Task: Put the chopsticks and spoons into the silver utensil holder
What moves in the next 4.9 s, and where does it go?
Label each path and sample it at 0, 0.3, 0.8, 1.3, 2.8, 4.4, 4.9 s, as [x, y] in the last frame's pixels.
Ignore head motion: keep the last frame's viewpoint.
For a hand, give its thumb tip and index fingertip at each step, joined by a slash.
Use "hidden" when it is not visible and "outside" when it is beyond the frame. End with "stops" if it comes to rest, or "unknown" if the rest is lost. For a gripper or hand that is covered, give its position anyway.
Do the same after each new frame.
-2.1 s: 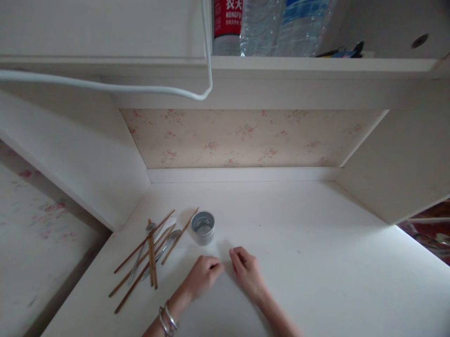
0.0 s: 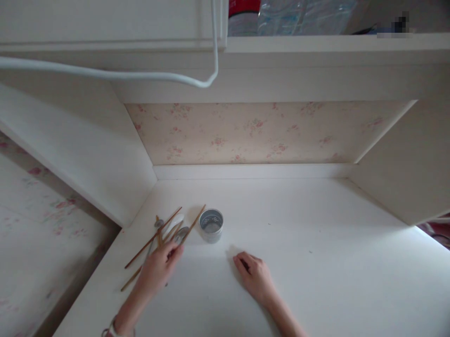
silver utensil holder: [212, 226] [212, 226] [212, 226] [212, 226] [212, 226] [214, 226] [226, 235]
wooden chopstick: [154, 238] [154, 236] [164, 216] [179, 184] [194, 185] [212, 204] [219, 213]
left hand: [184, 248]/[178, 259] [156, 237]/[155, 235] unknown
right hand: [236, 257]/[236, 268] [237, 257]/[236, 267] [237, 258]/[236, 268] [238, 257]/[236, 268] [239, 255]/[237, 266] [236, 257]/[236, 267] [177, 269]/[178, 274]

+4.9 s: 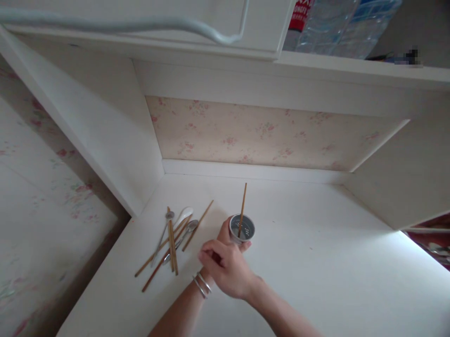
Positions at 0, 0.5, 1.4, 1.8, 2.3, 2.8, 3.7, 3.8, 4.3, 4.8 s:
silver utensil holder: [239, 228] [246, 238] [243, 241] [253, 239] [251, 240] [252, 240] [254, 239] [257, 237] [260, 238] [263, 238]
wooden chopstick: [236, 206] [248, 217] [264, 213] [264, 213] [264, 213] [264, 213] [264, 213] hidden hidden hidden
wooden chopstick: [198, 225] [197, 225] [239, 208] [265, 215] [251, 222] [252, 222] [253, 222] hidden hidden hidden
right hand: [203, 253]/[201, 258] [195, 226]/[195, 222] [235, 214]/[245, 194] [265, 213]/[260, 214] [253, 221]/[247, 225] [252, 222]/[246, 223] [256, 230]/[253, 219] [254, 246]/[256, 221] [252, 252]/[252, 228] [252, 253]/[252, 227]

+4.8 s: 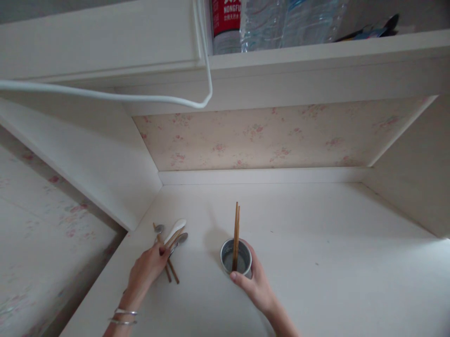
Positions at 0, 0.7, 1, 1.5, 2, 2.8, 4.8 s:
wooden chopstick: [165, 259] [170, 247] [174, 241] [180, 231] [193, 228] [225, 223] hidden
wooden chopstick: [167, 255] [169, 245] [170, 246] [172, 247] [172, 247] [172, 247] [163, 243]
left hand: [169, 248]/[165, 256] [175, 242]/[172, 246] unknown
right hand: [232, 273]/[237, 242] [233, 274]/[237, 243] [232, 275]/[237, 244] [233, 274]/[237, 243] [233, 276]/[237, 244] [234, 276]/[236, 242] [166, 258]/[166, 247]

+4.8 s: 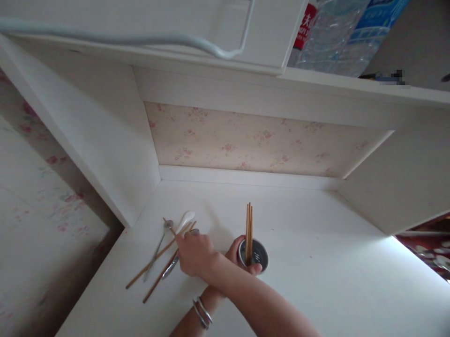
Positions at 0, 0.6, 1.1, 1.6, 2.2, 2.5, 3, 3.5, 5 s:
wooden chopstick: [178, 239] [230, 221] [276, 206] [255, 230] [256, 235] [257, 236] stops
wooden chopstick: [158, 256] [158, 256] [158, 256] [158, 256] [158, 256] [158, 256] [158, 256] [158, 255] [202, 233]
left hand: [258, 269]/[245, 236] [256, 270]/[243, 236] [264, 266]/[253, 237] [257, 264]/[251, 237] [256, 265]/[252, 238] [254, 262]/[253, 238] [219, 254]/[215, 243] [165, 259]/[163, 255] [211, 231]/[212, 229]

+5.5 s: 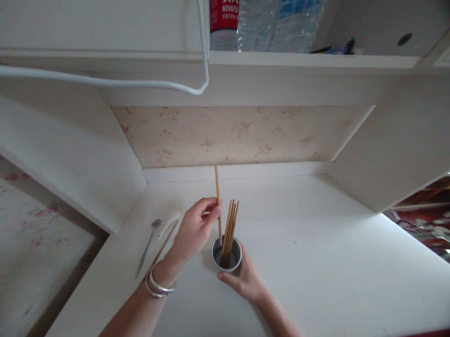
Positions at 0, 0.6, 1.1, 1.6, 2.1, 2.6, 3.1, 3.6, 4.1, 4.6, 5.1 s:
wooden chopstick: [219, 206] [225, 226] [226, 230] [223, 232] [220, 233] hidden hidden hidden hidden hidden hidden
wooden chopstick: [155, 261] [155, 261] [155, 261] [155, 261] [155, 261] [155, 261] [155, 261] [152, 263] [152, 265] [150, 256] [225, 223]
left hand: [219, 209]/[221, 204] [225, 229]/[228, 227] [229, 226]/[232, 228] [235, 232]/[234, 234] [233, 244]/[232, 235] [236, 279]/[224, 237] [236, 280]/[224, 239] [236, 279]/[225, 239] [234, 277]/[225, 239] [234, 277]/[225, 239] [231, 271]/[225, 236]
right hand: [220, 276]/[229, 238] [220, 275]/[229, 237] [221, 275]/[229, 238] [221, 277]/[228, 239] [223, 278]/[227, 240] [231, 282]/[240, 234] [124, 281]/[137, 278] [153, 256]/[156, 249] [153, 255]/[155, 247] [146, 252]/[150, 251] [223, 227]/[233, 205]

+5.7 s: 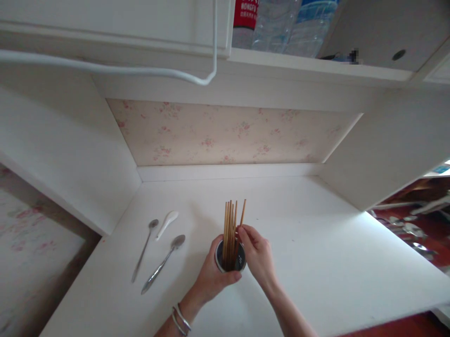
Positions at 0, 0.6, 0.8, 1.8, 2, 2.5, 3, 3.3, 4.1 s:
left hand: [240, 276]/[230, 235] [239, 276]/[229, 236] [240, 276]/[230, 235] [240, 275]/[234, 239] [240, 275]/[234, 239] [239, 275]/[233, 239] [240, 275]/[233, 239] [240, 279]/[233, 238] [175, 254]/[171, 245]
right hand: [240, 228]/[234, 230] [237, 230]/[232, 242] [238, 235]/[230, 233] [238, 243]/[231, 245] [237, 245]/[231, 245] [237, 247]/[231, 245] [237, 246]/[230, 245] [247, 245]/[234, 242] [227, 272]/[234, 236]

